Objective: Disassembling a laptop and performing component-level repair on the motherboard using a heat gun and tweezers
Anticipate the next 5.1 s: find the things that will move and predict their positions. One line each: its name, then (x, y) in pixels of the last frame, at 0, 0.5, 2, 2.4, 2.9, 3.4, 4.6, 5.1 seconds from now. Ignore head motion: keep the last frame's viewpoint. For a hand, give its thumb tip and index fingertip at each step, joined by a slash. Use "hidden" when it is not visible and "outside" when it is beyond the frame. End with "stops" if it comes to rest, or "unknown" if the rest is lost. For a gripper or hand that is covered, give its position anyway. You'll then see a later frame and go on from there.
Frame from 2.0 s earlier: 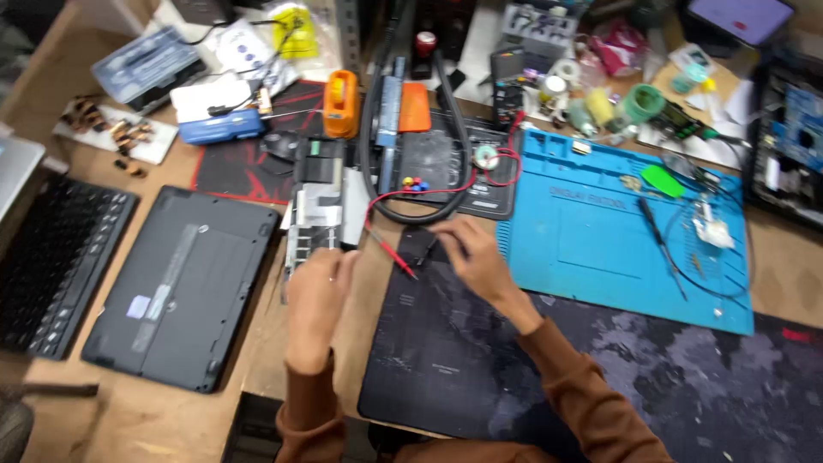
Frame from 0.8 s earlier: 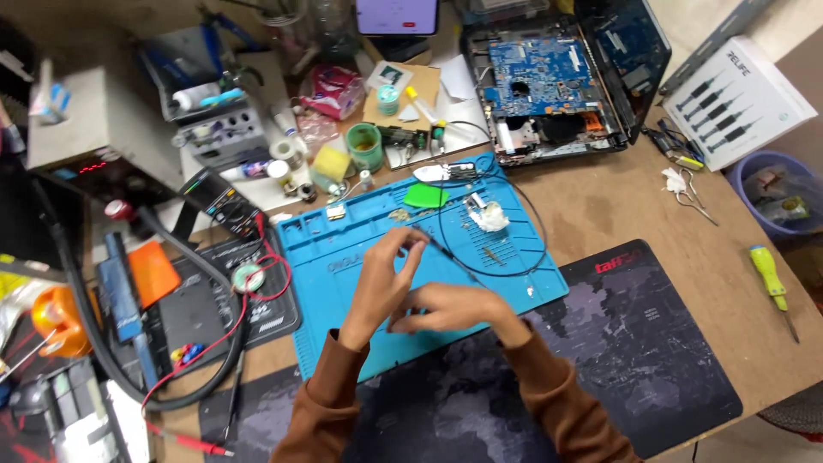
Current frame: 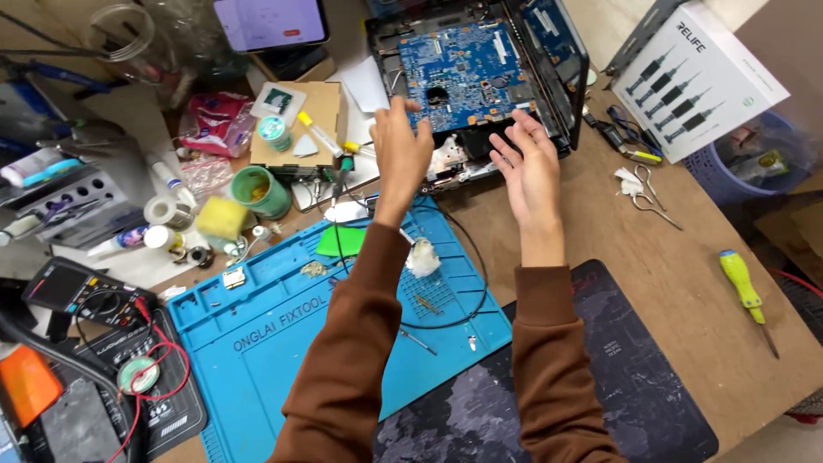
blue laptop motherboard: (465, 77) (455, 75) (347, 313) (284, 422) (281, 417) (274, 423) (273, 429) (270, 432)
left hand: (425, 123)/(416, 111) (426, 131)/(392, 90) (236, 359)/(240, 321) (181, 392)/(178, 377) (163, 393)/(175, 376) (169, 380)/(171, 361) (179, 396)/(170, 378) (174, 405)/(152, 378)
right hand: (516, 125)/(516, 111) (510, 123)/(514, 105) (418, 239)/(407, 218) (353, 417)/(354, 400) (351, 414)/(358, 397) (341, 427)/(350, 408) (344, 420)/(352, 408) (344, 418)/(353, 405)

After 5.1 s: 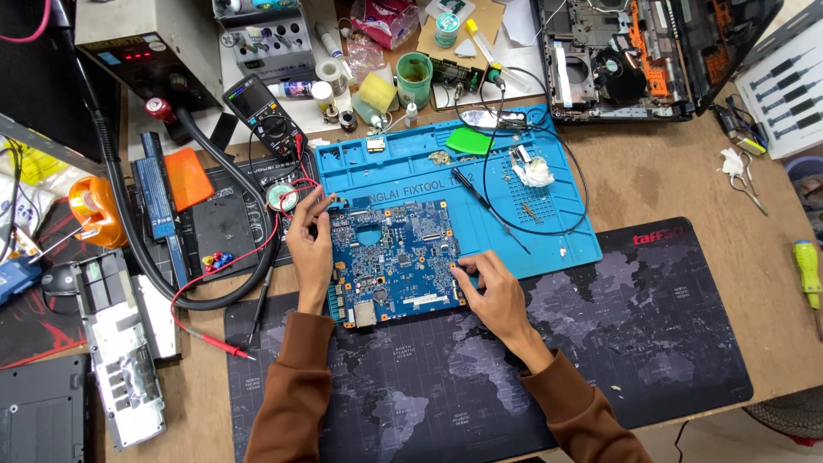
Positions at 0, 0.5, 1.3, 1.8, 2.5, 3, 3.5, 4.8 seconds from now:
small needle-tip flux bottle: (410, 114) (410, 114) (411, 116) (417, 212) (418, 229) (416, 226) (433, 211) (423, 209)
right hand: (455, 271)/(460, 267) (454, 260)/(458, 265) (404, 123)/(409, 105) (416, 216)/(415, 193) (416, 233)/(415, 223) (412, 234)/(414, 223) (430, 212)/(431, 204) (419, 214)/(421, 206)

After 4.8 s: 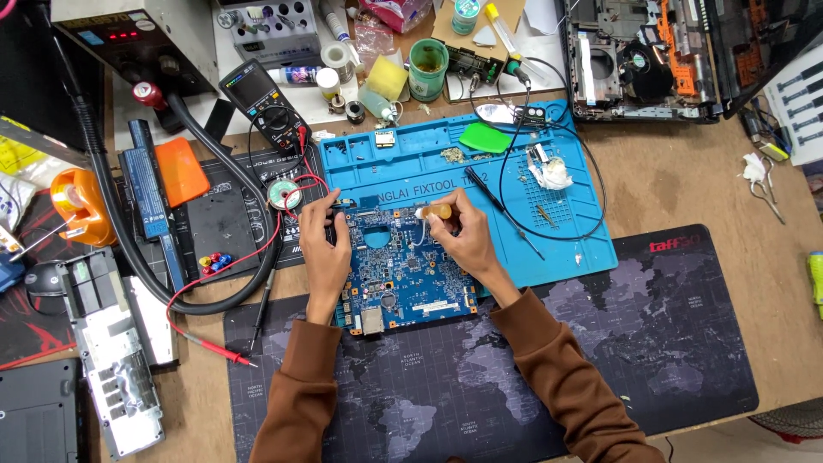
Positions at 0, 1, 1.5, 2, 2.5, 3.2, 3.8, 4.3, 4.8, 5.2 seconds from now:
small needle-tip flux bottle: (436, 211) (437, 212) (439, 209) (437, 208) (440, 207) (441, 206) (440, 208) (447, 206) (437, 153) (427, 126)
right hand: (432, 217)/(434, 208) (432, 216)/(434, 209) (436, 215)/(439, 206) (433, 214)/(436, 205) (437, 213)/(440, 204) (437, 214)/(440, 206) (436, 216)/(439, 208) (445, 213)/(448, 202) (426, 164)/(432, 150) (419, 137)/(421, 116)

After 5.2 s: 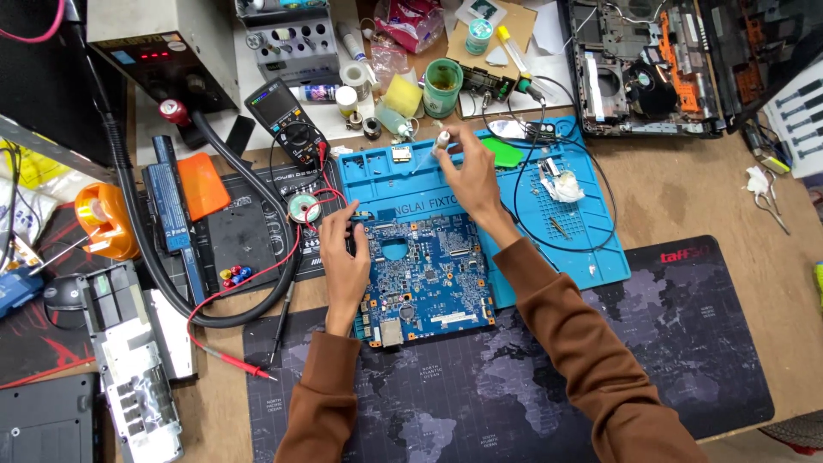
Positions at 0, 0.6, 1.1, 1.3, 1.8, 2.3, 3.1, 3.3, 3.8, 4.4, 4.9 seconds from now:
black precision screwdriver: (525, 231) (525, 231) (525, 231) (525, 231) (525, 231) (525, 231) (499, 195) (508, 203) (461, 128) outside outside
left hand: (358, 227)/(359, 202) (359, 227)/(361, 203) (361, 231)/(364, 202) (363, 231)/(364, 200) (346, 220)/(349, 196) (311, 170)/(315, 152) (337, 172)/(344, 168) (340, 178)/(350, 177) (336, 177)/(349, 176) (332, 172)/(346, 175) (331, 173)/(345, 177)
right hand: (436, 153)/(438, 132) (473, 183)/(472, 182) (486, 238)/(480, 237) (478, 238)/(472, 232) (472, 218)/(468, 216) (337, 92)/(346, 74) (490, 191)/(486, 180) (498, 207)/(499, 187) (459, 149)/(461, 132) outside outside

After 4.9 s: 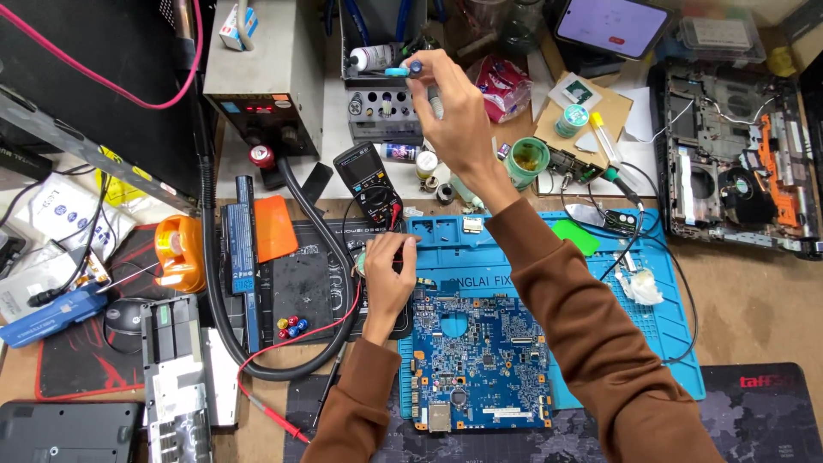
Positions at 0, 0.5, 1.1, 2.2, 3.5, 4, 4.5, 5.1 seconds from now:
black precision screwdriver: (415, 71) (404, 85) (401, 98) hidden hidden hidden hidden hidden
metal tweezers: hidden hidden hidden hidden hidden (420, 116) (426, 82) (430, 102)
right hand: (414, 82)/(409, 69) (403, 96)/(402, 87) (397, 120)/(415, 103) (409, 117)/(408, 113) (459, 120)/(462, 119) (407, 131)/(414, 106) (431, 94)/(430, 85) (417, 109)/(422, 97)

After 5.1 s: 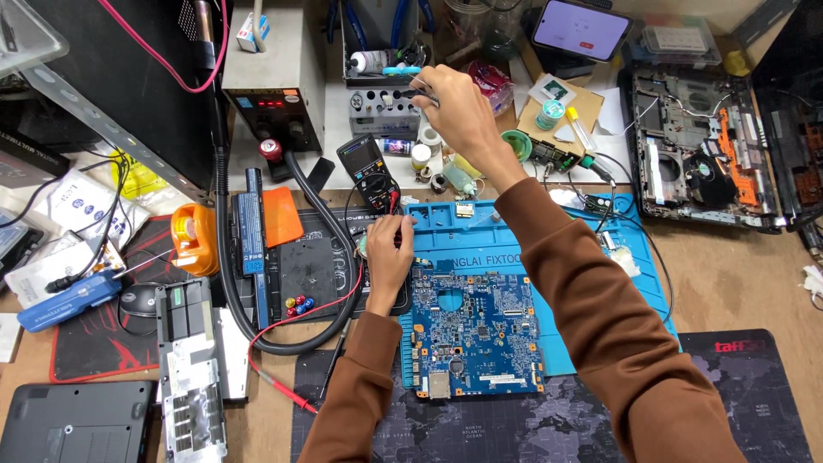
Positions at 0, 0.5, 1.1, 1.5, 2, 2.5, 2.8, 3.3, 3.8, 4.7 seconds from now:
metal tweezers: (424, 93) (407, 102) (398, 94) (456, 64) (450, 79) (430, 88) (418, 92) (407, 83) (418, 80) (391, 81)
right hand: (413, 98)/(417, 88) (389, 115)/(394, 95) (390, 97)/(388, 86) (440, 59)/(439, 49) (441, 76)/(437, 65) (414, 95)/(435, 93) (410, 104)/(407, 75) (395, 113)/(414, 108) (411, 79)/(425, 74) (380, 75)/(384, 69)

